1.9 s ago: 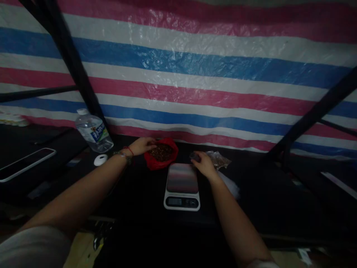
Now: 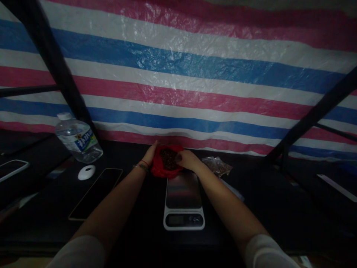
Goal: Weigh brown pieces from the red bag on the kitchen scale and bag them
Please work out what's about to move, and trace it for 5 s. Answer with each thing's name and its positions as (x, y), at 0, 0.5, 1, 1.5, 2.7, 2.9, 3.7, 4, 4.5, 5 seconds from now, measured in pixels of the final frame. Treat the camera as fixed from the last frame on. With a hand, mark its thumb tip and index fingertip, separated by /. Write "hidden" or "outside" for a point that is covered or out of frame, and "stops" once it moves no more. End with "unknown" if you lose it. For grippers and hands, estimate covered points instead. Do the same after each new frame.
red plastic bag of brown pieces: hidden (172, 163) (176, 160) (180, 157) (179, 154) (179, 156) (179, 156) (179, 155) (183, 156) (182, 157)
small clear cup: (178, 158) (174, 155) (179, 153) (182, 152) (182, 154) (181, 154) (182, 153) (185, 161) (185, 176) (185, 176)
right hand: (178, 161)/(176, 160) (173, 161)/(172, 157) (177, 157)/(176, 151) (180, 156)/(180, 150) (181, 159)/(179, 153) (180, 159)/(178, 151) (182, 158)/(180, 149) (184, 167)/(183, 158) (197, 162)/(194, 162) (197, 157)/(195, 163)

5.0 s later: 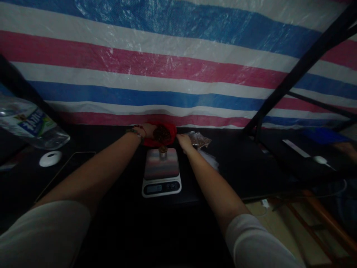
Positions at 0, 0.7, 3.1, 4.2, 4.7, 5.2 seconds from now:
handful of brown pieces: hidden hidden (159, 138) (151, 148) (155, 157) (160, 166)
left hand: (160, 139)/(159, 133) (155, 135)/(155, 133) (159, 144)/(162, 142) (152, 153)/(155, 153) unknown

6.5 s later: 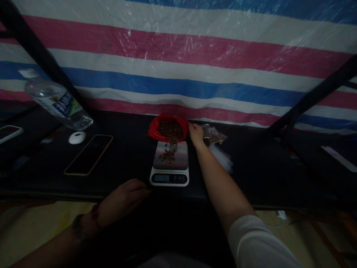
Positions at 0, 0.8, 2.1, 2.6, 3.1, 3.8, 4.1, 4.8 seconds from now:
red plastic bag of brown pieces: (169, 128) (169, 128) (171, 128) (171, 127) (171, 125) (163, 120) stops
small clear zip bag: hidden hidden hidden (209, 156) (202, 131) (169, 128) (167, 119) (163, 141)
left hand: (144, 197)/(153, 195) (163, 170)/(170, 169) (157, 137)/(164, 131) (160, 134)/(164, 127) (161, 131)/(163, 125) (162, 129)/(165, 128) (160, 127)/(161, 127) (164, 134)/(165, 136)
right hand: (189, 123)/(190, 132) (189, 123)/(190, 131) (202, 134)/(202, 137) (209, 163)/(208, 160) (211, 131)/(209, 130) (178, 129)/(175, 123) (169, 136)/(164, 130) (165, 138)/(162, 132)

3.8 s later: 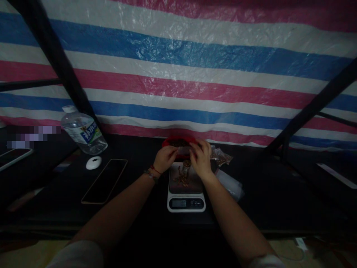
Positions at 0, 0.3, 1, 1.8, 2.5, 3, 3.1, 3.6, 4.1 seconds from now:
small clear zip bag: (184, 151) (183, 143) (180, 164) (181, 165) (182, 161) (181, 163) (179, 163) (176, 157) (175, 158)
left hand: (177, 152)/(179, 151) (176, 150)/(176, 150) (181, 157)/(182, 159) (182, 160)/(182, 160) (181, 158)/(181, 160) (183, 165)/(187, 156) (182, 165)/(188, 153) (181, 161)/(179, 147) (180, 162)/(179, 148)
right hand: (193, 152)/(189, 147) (185, 159)/(181, 154) (182, 161)/(179, 155) (186, 160)/(182, 159) (189, 158)/(183, 156) (185, 159)/(181, 153) (183, 161)/(182, 154) (186, 165)/(185, 152) (188, 165)/(186, 156)

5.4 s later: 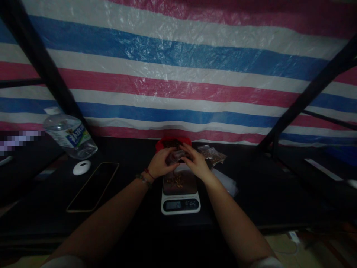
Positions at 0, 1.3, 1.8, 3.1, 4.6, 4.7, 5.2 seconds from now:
small clear cup: (180, 155) (199, 159) stops
small clear zip bag: (173, 161) (166, 154) (166, 155) (168, 160) (170, 162) stops
handful of brown pieces: (176, 181) (176, 181) (174, 182) (177, 178) (175, 176) (175, 170) (170, 162)
left hand: (178, 164)/(177, 149) (171, 156)/(167, 144) (170, 156)/(168, 145) (172, 159)/(171, 147) (173, 164)/(175, 152) (173, 164)/(175, 152) (174, 168)/(178, 153)
right hand: (182, 159)/(181, 144) (198, 165)/(197, 156) (171, 177)/(169, 174) (178, 176)/(174, 177) (179, 173)/(174, 174) (179, 171)/(173, 171) (175, 162)/(171, 160)

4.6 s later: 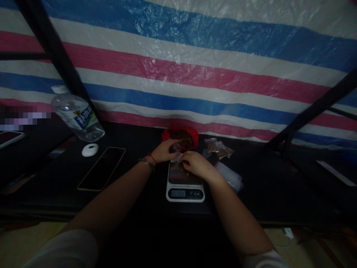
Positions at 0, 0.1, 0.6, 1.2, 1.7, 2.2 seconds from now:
handful of brown pieces: (183, 166) (184, 160) (181, 151) (181, 151) hidden hidden
right hand: (185, 163)/(179, 164) (185, 161)/(179, 161) (182, 152)/(177, 149) (181, 151)/(178, 151) (187, 165)/(185, 164) (189, 168)/(184, 168)

